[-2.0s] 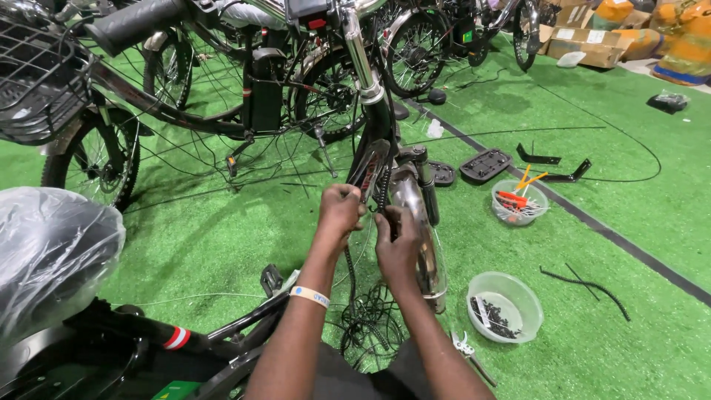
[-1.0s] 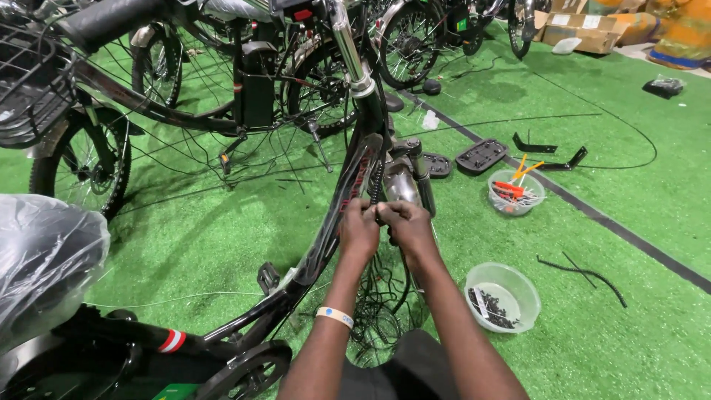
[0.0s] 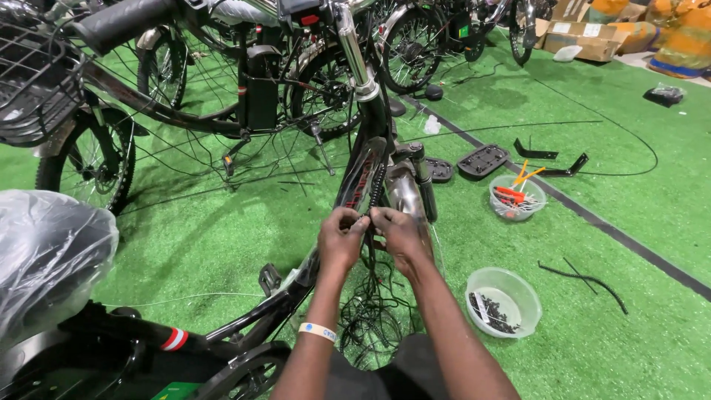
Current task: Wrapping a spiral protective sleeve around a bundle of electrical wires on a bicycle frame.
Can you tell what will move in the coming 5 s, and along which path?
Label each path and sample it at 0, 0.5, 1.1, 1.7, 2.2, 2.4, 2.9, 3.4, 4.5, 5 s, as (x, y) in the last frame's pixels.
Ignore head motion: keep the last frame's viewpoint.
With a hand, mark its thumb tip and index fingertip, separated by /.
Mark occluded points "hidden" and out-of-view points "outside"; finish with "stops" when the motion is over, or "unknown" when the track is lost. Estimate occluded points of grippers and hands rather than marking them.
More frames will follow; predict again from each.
left hand: (369, 220)/(360, 218) (368, 223)/(385, 240) (371, 214)/(374, 215) (370, 221)/(369, 219) (366, 245)/(371, 246) (371, 243)/(377, 252) (361, 218)/(364, 223) (370, 211)/(374, 209) (367, 217)/(368, 219) (363, 217)/(368, 219)
right hand: (375, 211)/(371, 212) (383, 219)/(384, 198) (379, 215)/(379, 209) (382, 225)/(382, 216) (377, 212)/(369, 208) (375, 209)/(370, 212) (381, 217)/(378, 218) (382, 217)/(380, 216) (389, 214)/(389, 211) (381, 223)/(380, 215)

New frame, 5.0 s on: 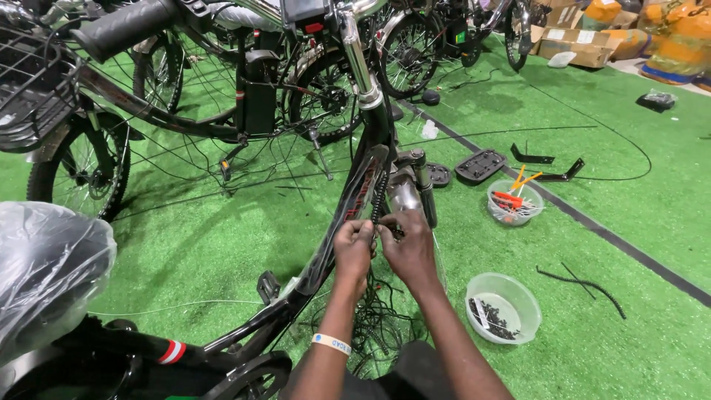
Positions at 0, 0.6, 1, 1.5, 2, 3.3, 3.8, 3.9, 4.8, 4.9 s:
black spiral cable sleeve: (377, 211) (374, 209) (371, 213) (380, 216) (377, 222) (368, 215) (369, 218) (369, 220) (371, 231) (372, 233)
left hand: (366, 223)/(370, 224) (364, 223)/(361, 234) (353, 223)/(356, 217) (366, 226)/(366, 223) (369, 229)/(369, 230) (362, 228)/(360, 225) (364, 232)/(344, 222) (364, 233)/(354, 228) (362, 228)/(365, 233) (362, 231)/(363, 234)
right hand: (384, 228)/(383, 220) (383, 226)/(383, 222) (375, 229)/(373, 229) (387, 236)/(383, 223) (372, 226)/(376, 225) (374, 231)/(379, 227) (373, 230)/(369, 225) (374, 226)/(366, 226) (372, 238)/(386, 224) (384, 233)/(383, 226)

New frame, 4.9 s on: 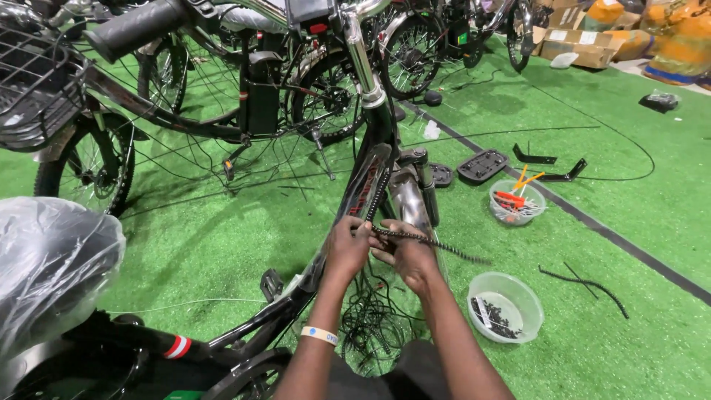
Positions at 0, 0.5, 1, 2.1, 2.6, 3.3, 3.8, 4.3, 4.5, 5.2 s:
black spiral cable sleeve: (377, 229) (374, 214) (374, 214) (370, 217) (376, 228) (364, 218) (363, 218) (363, 221) (362, 225) (375, 218)
left hand: (366, 227)/(368, 230) (364, 228)/(369, 225) (363, 228)/(364, 228) (349, 227)/(355, 245) (367, 228)/(367, 222) (358, 227)/(360, 225) (357, 235)/(348, 229) (344, 211)/(355, 230) (357, 239)/(371, 249) (369, 231)/(366, 230)
right hand: (388, 229)/(387, 222) (377, 229)/(381, 221) (374, 228)/(380, 218) (370, 222)/(373, 210) (396, 228)/(381, 223) (366, 234)/(366, 229) (356, 223)/(358, 224) (363, 230)/(368, 225) (370, 231)/(370, 225) (382, 235)/(378, 231)

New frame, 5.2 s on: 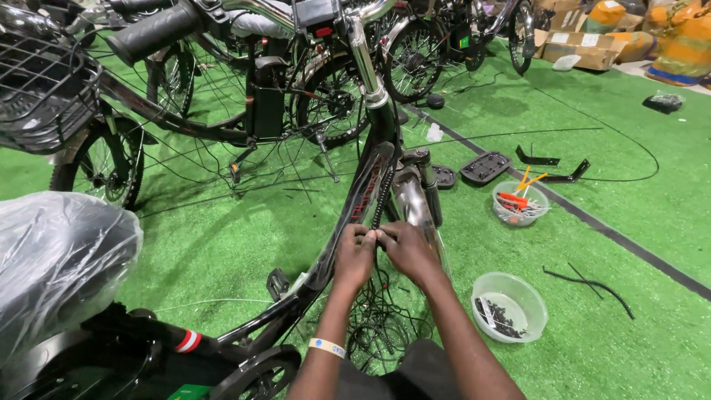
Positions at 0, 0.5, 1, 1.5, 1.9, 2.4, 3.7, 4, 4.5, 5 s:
left hand: (370, 233)/(367, 232) (370, 233)/(369, 235) (372, 240)/(350, 232) (365, 234)/(381, 241) (371, 239)/(370, 237) (365, 233)/(371, 236) (356, 236)/(358, 231) (353, 236)/(351, 233) (370, 235)/(370, 238) (370, 239)/(365, 234)
right hand: (383, 237)/(379, 233) (383, 238)/(384, 236) (381, 229)/(381, 231) (379, 239)/(381, 226) (384, 229)/(385, 220) (413, 216)/(389, 227) (367, 232)/(376, 232) (363, 239)/(364, 229) (370, 241)/(374, 231) (373, 238)/(375, 232)

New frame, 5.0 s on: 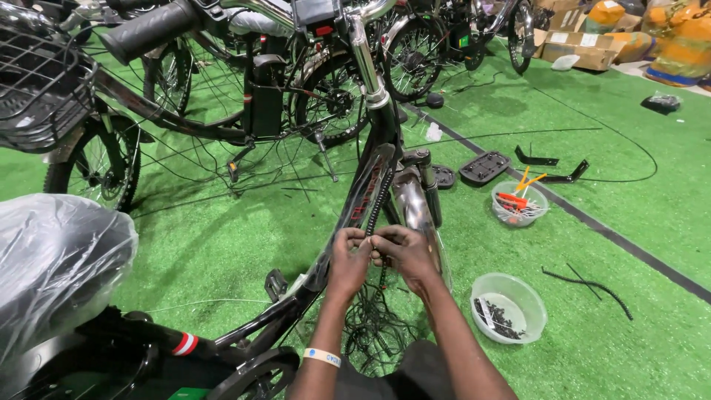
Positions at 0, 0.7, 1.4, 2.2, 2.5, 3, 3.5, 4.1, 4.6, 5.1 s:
left hand: (371, 239)/(367, 234) (363, 246)/(361, 245) (356, 243)/(342, 232) (363, 258)/(377, 274) (370, 231)/(369, 231) (375, 244)/(371, 236) (364, 243)/(365, 240) (356, 236)/(358, 230) (362, 242)/(362, 244) (376, 244)/(375, 245)
right hand: (375, 238)/(377, 233) (374, 246)/(372, 234) (368, 233)/(367, 234) (380, 243)/(379, 228) (375, 240)/(379, 232) (383, 236)/(382, 234) (380, 242)/(382, 240) (369, 239)/(374, 238) (371, 238)/(366, 235) (382, 251)/(394, 243)

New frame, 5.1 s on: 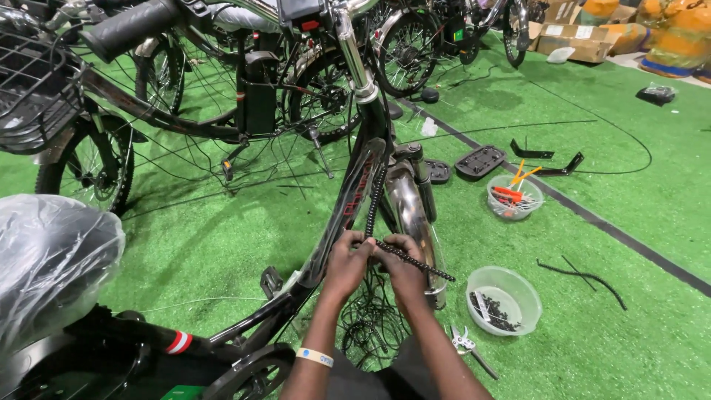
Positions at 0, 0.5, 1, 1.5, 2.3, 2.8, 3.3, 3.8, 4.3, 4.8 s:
left hand: (368, 241)/(367, 241) (369, 242)/(367, 233) (351, 242)/(355, 238) (356, 243)/(342, 235) (352, 236)/(345, 231) (357, 243)/(357, 239) (348, 243)/(350, 240) (352, 245)/(349, 243) (346, 238)/(349, 233) (353, 259)/(365, 250)
right hand: (374, 247)/(387, 239) (381, 228)/(384, 222) (365, 245)/(369, 240) (366, 240)/(364, 234) (361, 237)/(365, 223) (398, 222)/(380, 232) (362, 246)/(365, 242) (363, 248)/(363, 237) (359, 244)/(358, 243) (375, 248)/(373, 233)

